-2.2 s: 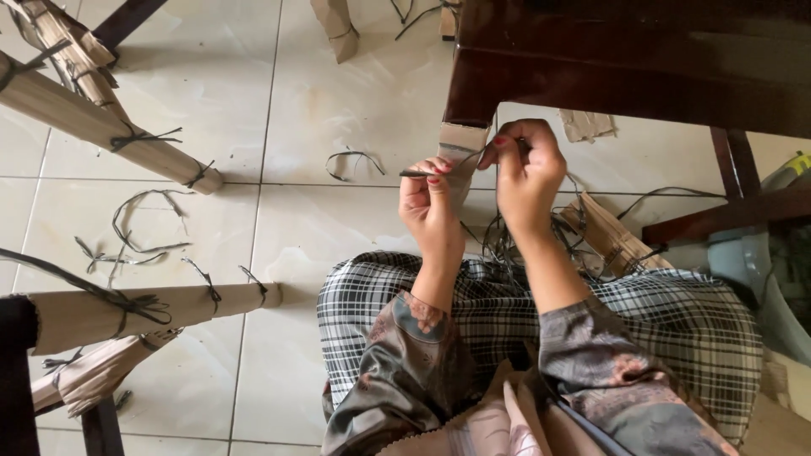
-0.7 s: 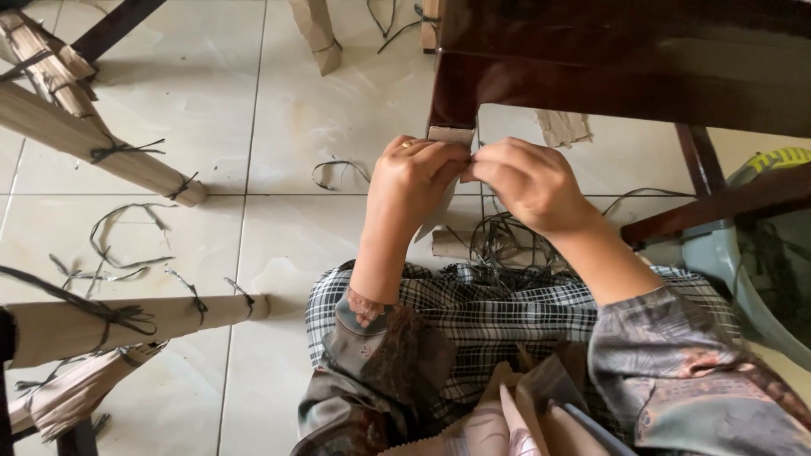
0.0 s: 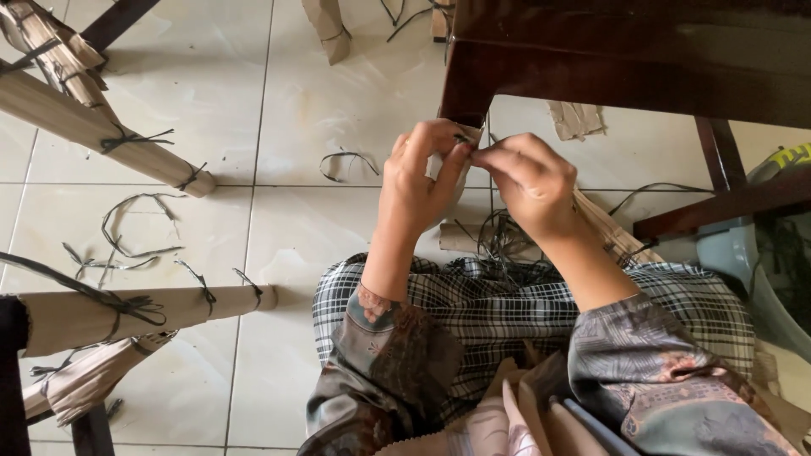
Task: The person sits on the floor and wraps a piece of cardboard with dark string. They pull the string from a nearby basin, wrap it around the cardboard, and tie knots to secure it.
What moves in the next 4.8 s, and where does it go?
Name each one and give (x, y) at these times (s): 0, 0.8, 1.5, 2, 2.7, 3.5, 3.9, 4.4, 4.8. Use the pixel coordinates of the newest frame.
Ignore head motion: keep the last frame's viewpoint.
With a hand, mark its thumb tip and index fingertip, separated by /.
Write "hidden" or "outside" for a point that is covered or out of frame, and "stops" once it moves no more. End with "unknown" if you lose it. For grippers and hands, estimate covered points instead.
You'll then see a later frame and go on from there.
dark raffia string: hidden hidden hidden hidden hidden (472, 238) (496, 233) (514, 235) (517, 236)
left hand: (467, 143)/(462, 136) (463, 157)/(432, 166) (467, 157)/(451, 159) (445, 162)/(437, 166) (478, 248)/(459, 233) (468, 257)/(466, 230) (487, 233)/(486, 207) (502, 231)/(504, 228) (502, 230)/(497, 225)
right hand: (478, 149)/(474, 152) (478, 150)/(468, 146) (471, 150)/(468, 156) (486, 142)/(482, 147) (513, 233)/(511, 230) (481, 245)/(478, 233) (510, 233)/(508, 232) (517, 242)/(509, 220) (537, 245)/(528, 238)

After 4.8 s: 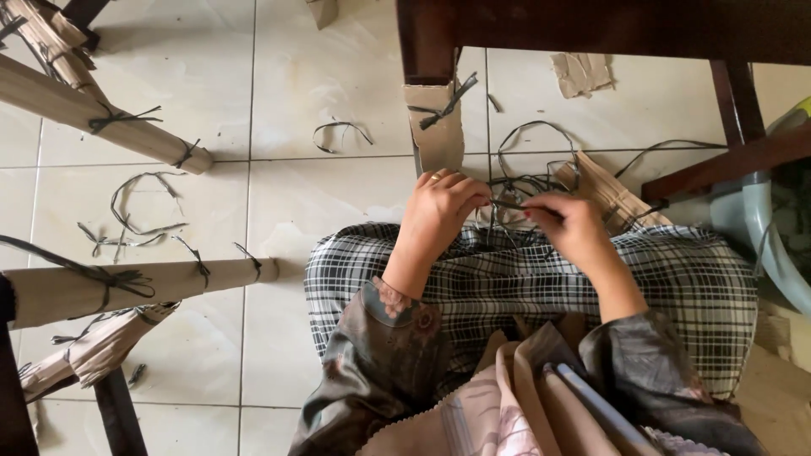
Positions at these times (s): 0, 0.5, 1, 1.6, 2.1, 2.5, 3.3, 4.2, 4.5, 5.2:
dark raffia string: (507, 205) (578, 160) (508, 92) (488, 95) (529, 213) (453, 186) (510, 167) (478, 95) (409, 103) (409, 131)
left hand: (490, 199)/(484, 194) (424, 172)/(416, 157) (420, 155)/(407, 144) (419, 158)/(402, 143) (434, 211)/(425, 204) (442, 212)/(426, 208) (461, 187)/(465, 190) (396, 162)/(383, 150) (374, 132)/(366, 101) (385, 137)/(396, 129)
right hand: (529, 214)/(519, 206) (590, 178)/(588, 169) (531, 106)/(517, 99) (501, 92)/(498, 94) (541, 217)/(543, 209) (471, 187)/(475, 182) (534, 174)/(536, 172) (480, 95)/(479, 102) (481, 112)/(477, 110) (470, 116)/(466, 113)

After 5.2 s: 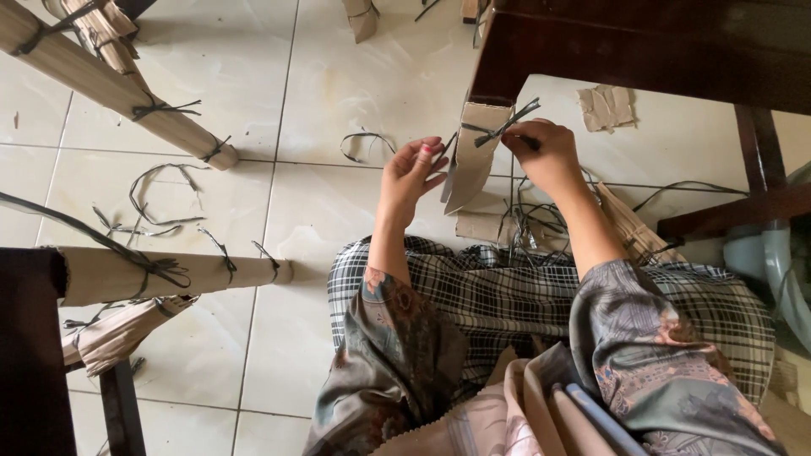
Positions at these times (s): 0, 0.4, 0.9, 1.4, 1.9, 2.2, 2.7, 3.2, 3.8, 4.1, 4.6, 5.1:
dark raffia string: (449, 144) (445, 155) (441, 157) (449, 170) (473, 182) (496, 181) (469, 178) (444, 159) (452, 184) (449, 186) (444, 179) (437, 178)
left hand: (426, 148)/(436, 141) (422, 178)/(430, 172) (419, 184)/(427, 185) (439, 199)/(448, 203) (472, 185)/(480, 182) (479, 191)/(495, 185) (465, 191)/(473, 179) (455, 176)/(443, 150) (416, 168)/(421, 171) (442, 185)/(441, 181) (437, 174)/(441, 168) (421, 166)/(422, 161)
right hand: (508, 136)/(504, 132) (506, 148)/(509, 130) (463, 167)/(502, 141) (454, 157)/(484, 167) (482, 191)/(491, 175) (475, 219)/(473, 223) (474, 199)/(477, 187) (465, 191)/(466, 199) (457, 197)/(458, 199) (450, 192)/(452, 195) (446, 188)/(449, 190) (444, 190)/(445, 186)

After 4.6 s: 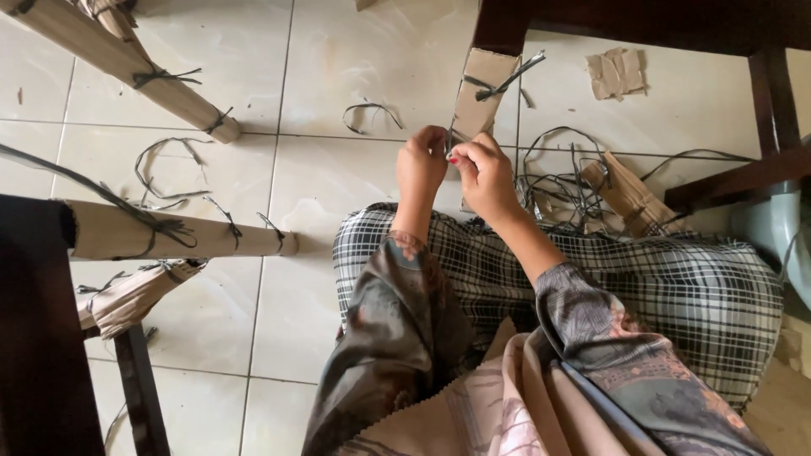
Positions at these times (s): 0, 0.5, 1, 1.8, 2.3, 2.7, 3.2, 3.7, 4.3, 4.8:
dark raffia string: (450, 146) (443, 145) (455, 141) (474, 135) (483, 137) (477, 137) (481, 136) (481, 150) (479, 152) (485, 147)
left hand: (443, 143)/(447, 136) (426, 133)/(427, 128) (400, 120)/(396, 112) (465, 150)/(470, 146) (485, 145)/(480, 141) (476, 150)/(479, 157) (482, 137)/(476, 140) (480, 137)/(478, 136) (479, 142)/(479, 140) (478, 145)/(477, 143)
right hand: (451, 153)/(455, 156) (449, 155)/(450, 151) (475, 149)/(484, 150) (485, 129)/(505, 131) (492, 126)/(502, 129) (497, 126)/(501, 128) (494, 128)/(498, 130) (474, 168)/(483, 167) (473, 171)/(480, 163) (496, 152)/(493, 152)

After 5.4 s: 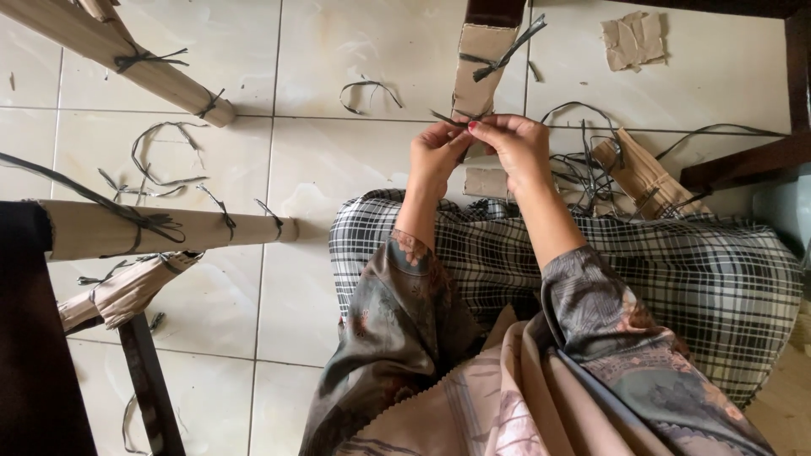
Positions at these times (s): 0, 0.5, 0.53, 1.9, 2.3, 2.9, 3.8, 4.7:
dark raffia string: hidden hidden hidden hidden hidden hidden (552, 189) (530, 171)
left hand: (471, 133)/(469, 123) (471, 131)/(467, 117) (470, 130)/(467, 118) (470, 130)/(466, 123) (445, 109)/(423, 96) (451, 117)/(435, 99) (508, 204)/(498, 190) (519, 173)/(522, 174)
right hand: (468, 124)/(478, 123) (477, 125)/(478, 120) (476, 125)/(478, 120) (484, 125)/(481, 124) (507, 109)/(507, 108) (493, 109)/(492, 120) (587, 187)/(580, 181) (532, 173)/(535, 169)

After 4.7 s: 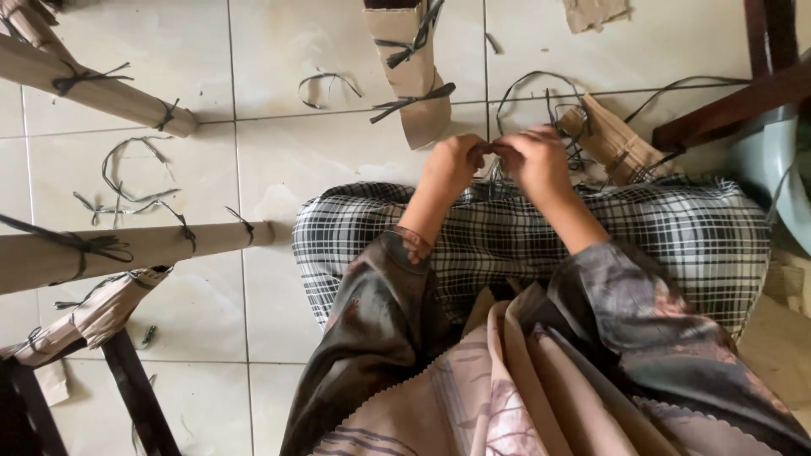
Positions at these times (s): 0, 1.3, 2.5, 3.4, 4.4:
dark raffia string: (490, 148) (504, 131) (423, 76) (413, 61) (400, 127)
left hand: (481, 151)/(485, 152) (409, 155)/(403, 148) (389, 117)/(387, 105) (405, 82)/(387, 74) (387, 157)/(391, 156)
right hand: (492, 149)/(494, 145) (515, 106)/(516, 113) (476, 101)/(478, 101) (462, 94)/(464, 97) (466, 131)/(461, 126)

